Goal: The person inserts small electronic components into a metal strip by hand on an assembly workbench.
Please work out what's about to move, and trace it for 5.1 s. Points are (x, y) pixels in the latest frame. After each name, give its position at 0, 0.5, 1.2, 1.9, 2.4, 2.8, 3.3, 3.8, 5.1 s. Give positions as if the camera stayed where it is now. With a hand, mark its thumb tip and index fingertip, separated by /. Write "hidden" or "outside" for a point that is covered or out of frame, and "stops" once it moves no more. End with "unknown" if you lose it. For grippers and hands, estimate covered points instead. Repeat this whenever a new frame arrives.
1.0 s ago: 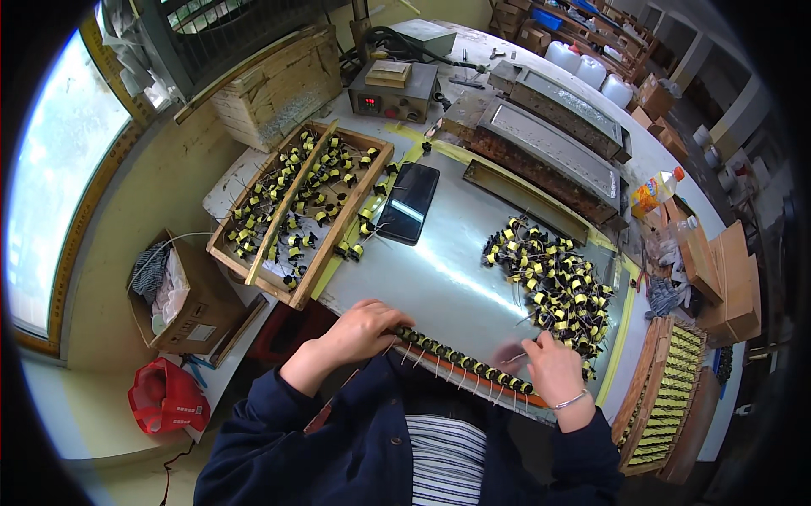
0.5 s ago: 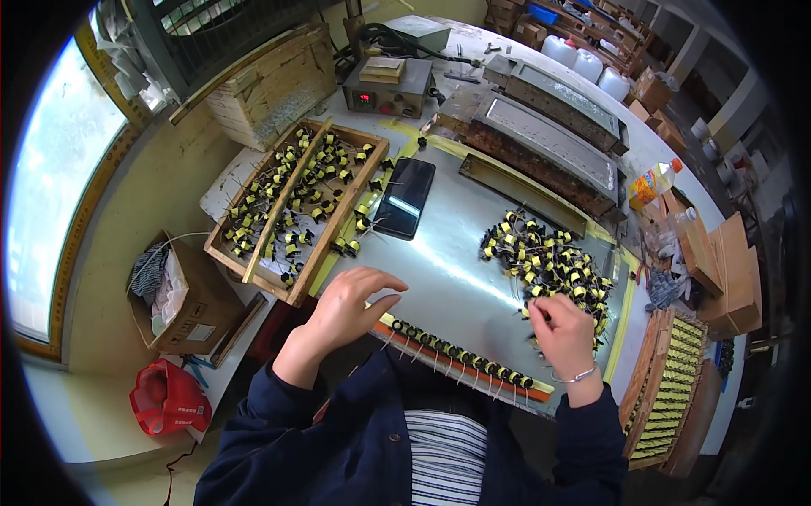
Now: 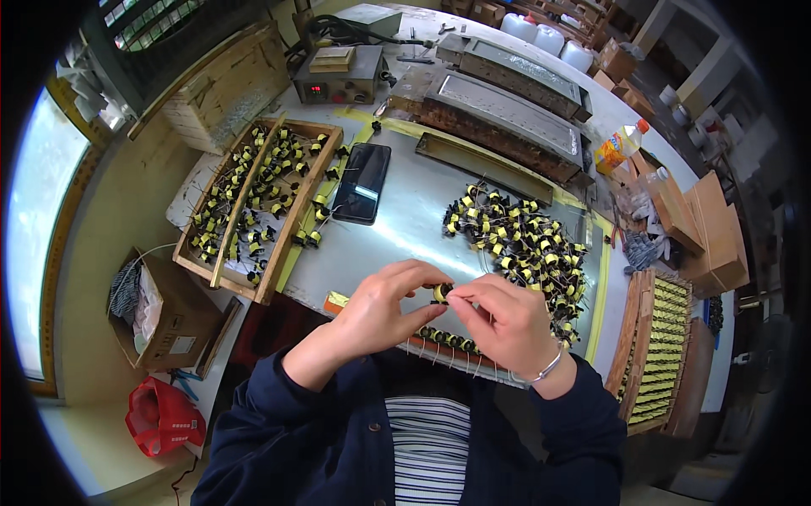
long wooden strip with yellow tape: (245, 200) (245, 200) (245, 200) (235, 192) (213, 142) (445, 269) (442, 321) (433, 333) (433, 338)
small yellow and black electronic component: (441, 293) (425, 291) (356, 303) (351, 307) (351, 307) (351, 307) (351, 307) hidden hidden
left hand: (440, 313)/(446, 283) (422, 303)/(428, 279) (348, 311)/(363, 292) (193, 270)/(182, 262) (164, 249)/(183, 246) (326, 269)/(330, 276) (366, 263)/(346, 280) (368, 280)/(340, 296) (418, 351)/(403, 321)
right hand: (459, 299)/(461, 295) (438, 306)/(442, 297) (523, 284)/(525, 264) (517, 302)/(518, 289) (521, 311)/(522, 302) (607, 281)/(610, 265) (550, 319)/(549, 346) (530, 332)/(530, 363) (488, 368)/(512, 357)

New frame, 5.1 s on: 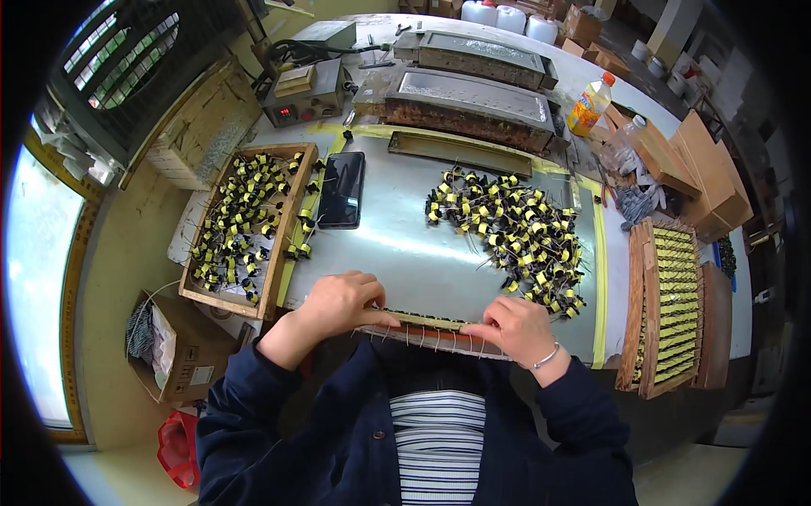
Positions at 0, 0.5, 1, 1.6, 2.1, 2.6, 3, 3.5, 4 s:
long wooden strip with yellow tape: (424, 321) (427, 324) (436, 320) (441, 318) (418, 318) (400, 317) (394, 315) (382, 313) (376, 317)
left hand: (392, 326)/(375, 300) (411, 317)/(393, 303) (409, 317)/(409, 309) (412, 315)/(410, 306) (392, 315)/(394, 307) (378, 316)/(380, 308) (372, 314)/(374, 306) (364, 312)/(366, 304) (359, 317)/(362, 309)
right hand: (468, 336)/(493, 321) (451, 316)/(485, 317) (508, 363)/(511, 372) (479, 375)/(485, 376) (418, 375)/(424, 375) (376, 377)/(387, 377) (348, 376)/(362, 375) (313, 368)/(330, 366) (300, 371)/(312, 368)

